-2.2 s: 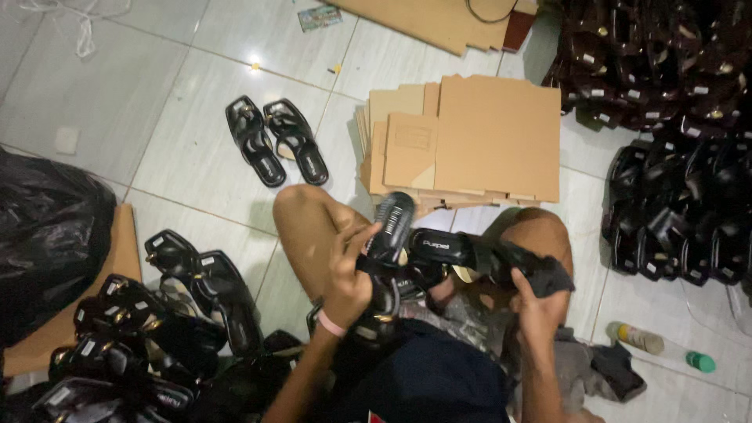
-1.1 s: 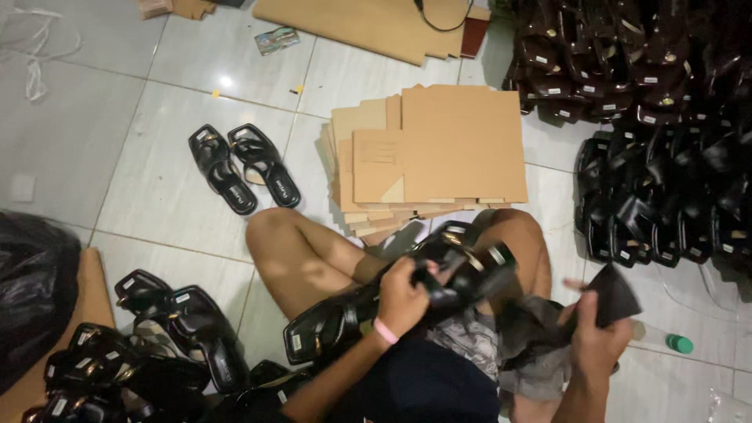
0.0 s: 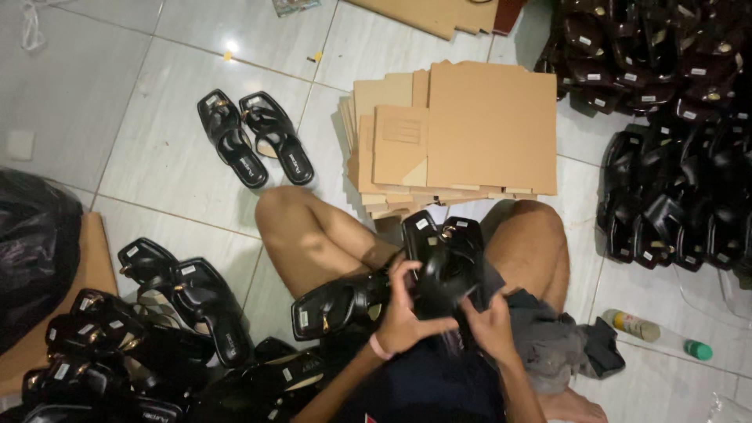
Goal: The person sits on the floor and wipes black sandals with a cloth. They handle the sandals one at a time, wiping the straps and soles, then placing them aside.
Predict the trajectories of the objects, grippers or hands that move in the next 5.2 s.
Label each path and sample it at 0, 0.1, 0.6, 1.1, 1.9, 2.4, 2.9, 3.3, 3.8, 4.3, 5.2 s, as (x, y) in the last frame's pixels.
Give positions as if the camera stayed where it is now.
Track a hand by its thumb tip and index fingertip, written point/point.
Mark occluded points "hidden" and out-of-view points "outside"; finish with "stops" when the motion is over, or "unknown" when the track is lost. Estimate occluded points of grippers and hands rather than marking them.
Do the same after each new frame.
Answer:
black sandal with gold buckle: (437, 273) (433, 284) (447, 282) (435, 296) (438, 296) (459, 296) (441, 306) (436, 283) (426, 275) (414, 267) (421, 287)
gray wiping cloth: (550, 341) (541, 336) (552, 336) (548, 330) (556, 323) (560, 327) (552, 323) (545, 332) (545, 334) (544, 335) (543, 322)
left hand: (450, 324)/(415, 262) (456, 318)/(397, 251) (429, 293)/(429, 249) (403, 278)/(439, 256) (425, 347)/(443, 289) (444, 331)/(449, 265) (432, 325)/(437, 276) (427, 303)/(426, 251) (432, 316)/(418, 267) (411, 301)/(397, 255) (417, 315)/(421, 264)
right hand: (459, 292)/(466, 274) (456, 308)/(465, 284) (479, 289)/(489, 296) (451, 350)/(471, 342) (468, 338)/(485, 327) (452, 357)/(468, 339) (471, 352)/(491, 334) (445, 347)/(459, 344) (434, 340)/(449, 339) (447, 358)/(450, 347) (472, 322)/(475, 318)

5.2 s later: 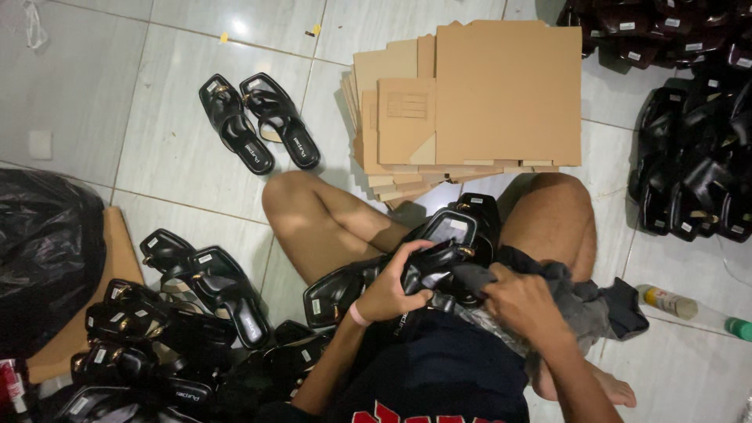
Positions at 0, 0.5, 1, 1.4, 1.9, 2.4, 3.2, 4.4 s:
black sandal with gold buckle: (432, 268) (436, 270) (427, 243) (423, 239) (418, 236) (409, 224) (411, 231) (426, 237)
gray wiping cloth: (564, 300) (565, 299) (557, 305) (552, 304) (555, 305) (550, 309) (554, 314) (551, 305)
left hand: (429, 296)/(432, 244) (438, 318)/(434, 243) (448, 265)/(420, 219) (429, 245)/(410, 213) (426, 240)/(401, 211) (430, 249)/(386, 217) (424, 257)/(387, 225) (432, 252)/(403, 223)
right hand: (488, 301)/(492, 297) (472, 308)/(469, 297) (453, 300)/(451, 285) (466, 325)/(468, 317) (466, 329)/(475, 322) (450, 343)/(460, 333) (456, 317)/(465, 307) (449, 324)/(463, 319)

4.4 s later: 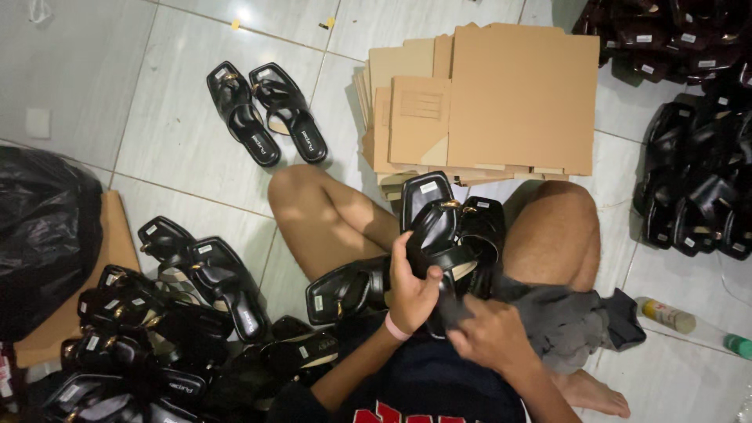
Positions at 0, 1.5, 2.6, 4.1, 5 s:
black sandal with gold buckle: (435, 244) (242, 211) stops
black sandal with gold buckle: (484, 241) (468, 257) (429, 272) (414, 229) (423, 240)
gray wiping cloth: (558, 320) (602, 345) hidden (615, 317) (551, 325)
left hand: (443, 260)/(414, 230) (469, 271)/(455, 235) (434, 284)/(414, 240) (408, 253)/(386, 223) (407, 254)/(401, 223)
right hand: (453, 333)/(468, 328) (674, 336)/(689, 355) (554, 248)/(575, 260) (609, 302)/(615, 299) (442, 284)/(457, 284)

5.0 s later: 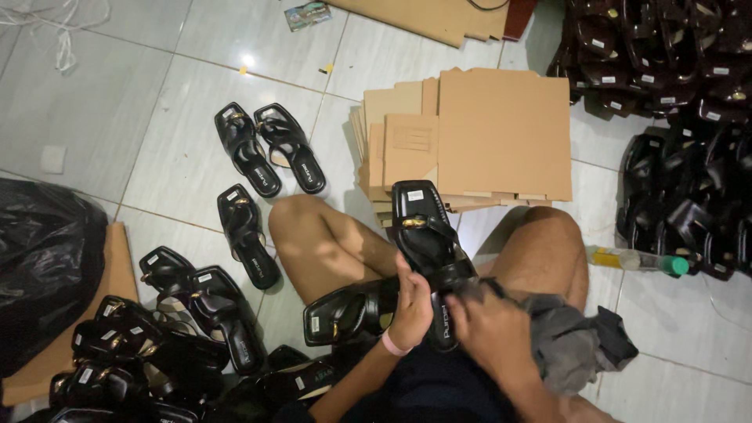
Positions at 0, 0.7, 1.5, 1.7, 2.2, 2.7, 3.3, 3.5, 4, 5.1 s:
black sandal with gold buckle: (431, 258) (439, 262) (438, 264) (420, 264) (430, 271) (440, 279) (445, 280) (444, 274) (443, 280) (453, 254)
left hand: (415, 273)/(406, 244) (421, 294)/(424, 258) (407, 301)/(422, 257) (365, 270)/(432, 265) (362, 258)/(446, 279) (380, 255)/(444, 266) (429, 307)/(442, 255) (440, 315)/(441, 252) (441, 333)/(436, 250) (446, 312)/(434, 240)
right hand: (451, 302)/(465, 302) (451, 312)/(457, 321) (442, 313)/(453, 321) (448, 363)/(460, 357) (464, 308)/(466, 286) (462, 310)/(476, 312) (455, 344)/(486, 347) (460, 327)/(484, 329) (473, 338)/(493, 333) (472, 319)/(483, 296)

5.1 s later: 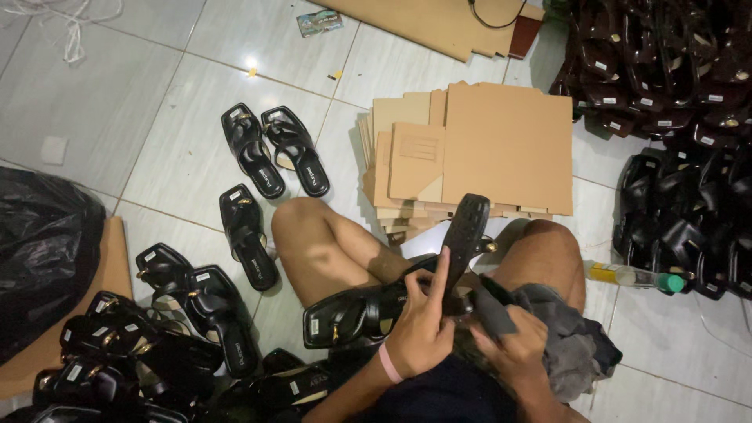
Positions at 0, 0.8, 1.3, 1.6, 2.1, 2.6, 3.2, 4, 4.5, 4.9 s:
black sandal with gold buckle: (456, 261) (468, 268) (452, 268) (444, 251) (430, 261) (251, 234) (225, 227) stops
black sandal with gold buckle: (360, 315) (360, 315) (360, 315) (360, 315) (360, 315) (360, 315) (352, 311) (434, 329) (424, 288) (431, 289)
gray wiping cloth: (559, 341) (558, 344) (567, 334) (558, 331) (550, 345) (553, 330) (580, 342) (600, 333) (590, 324) (583, 334)
clear bottle with green cap: (635, 277) (635, 277) (635, 277) (635, 277) (635, 277) (635, 277) (623, 277) (719, 325) (663, 275) (634, 257)
left hand: (446, 319)/(437, 247) (455, 331)/(441, 256) (421, 280)/(446, 265) (398, 259)/(439, 263) (393, 304)/(415, 271) (262, 232)/(241, 220) (301, 317)/(299, 303) (420, 364)/(426, 311) (420, 296)/(435, 268) (418, 296)/(441, 255)
right hand: (470, 327)/(482, 304) (476, 328)/(486, 330) (481, 297)/(498, 301) (448, 323)/(467, 318) (424, 365)/(451, 352) (609, 296)/(603, 305) (635, 286)/(661, 289) (720, 311)/(720, 327) (703, 267)/(713, 284) (650, 283)/(663, 276)

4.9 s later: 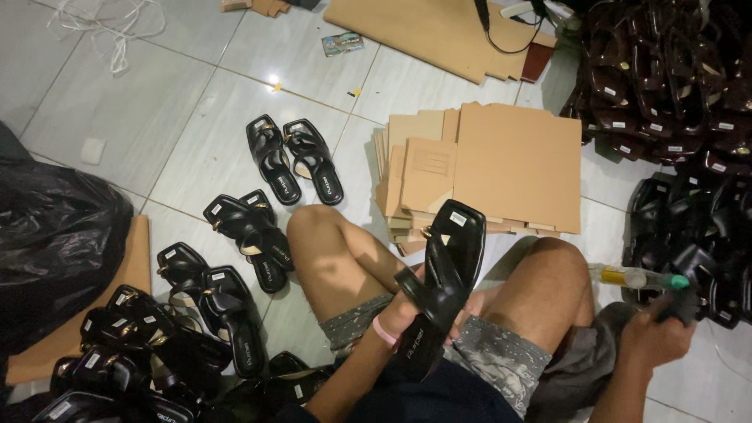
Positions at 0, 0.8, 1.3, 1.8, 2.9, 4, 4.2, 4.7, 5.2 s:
black sandal with gold buckle: (441, 288) (463, 293) (464, 293) (458, 289) (447, 260) (461, 279) (465, 284) (444, 260) (438, 257)
gray wiping cloth: (593, 355) (565, 339) (556, 328) (552, 330) (557, 327) (565, 341) (567, 341) (555, 339) (553, 344)
left hand: (427, 301)/(450, 264) (426, 314)/(474, 269) (467, 328)/(466, 267) (459, 316)/(461, 258) (461, 310)/(435, 233) (462, 316)/(459, 265) (463, 320)/(463, 264) (420, 282)/(461, 255) (435, 301)/(443, 246)
right hand: (662, 304)/(676, 298) (484, 338)/(503, 324) (492, 313)/(521, 319) (484, 356)/(507, 347) (488, 332)/(499, 322) (460, 328)/(479, 320) (462, 321)/(483, 311) (460, 334)/(475, 331) (440, 336)/(451, 337)

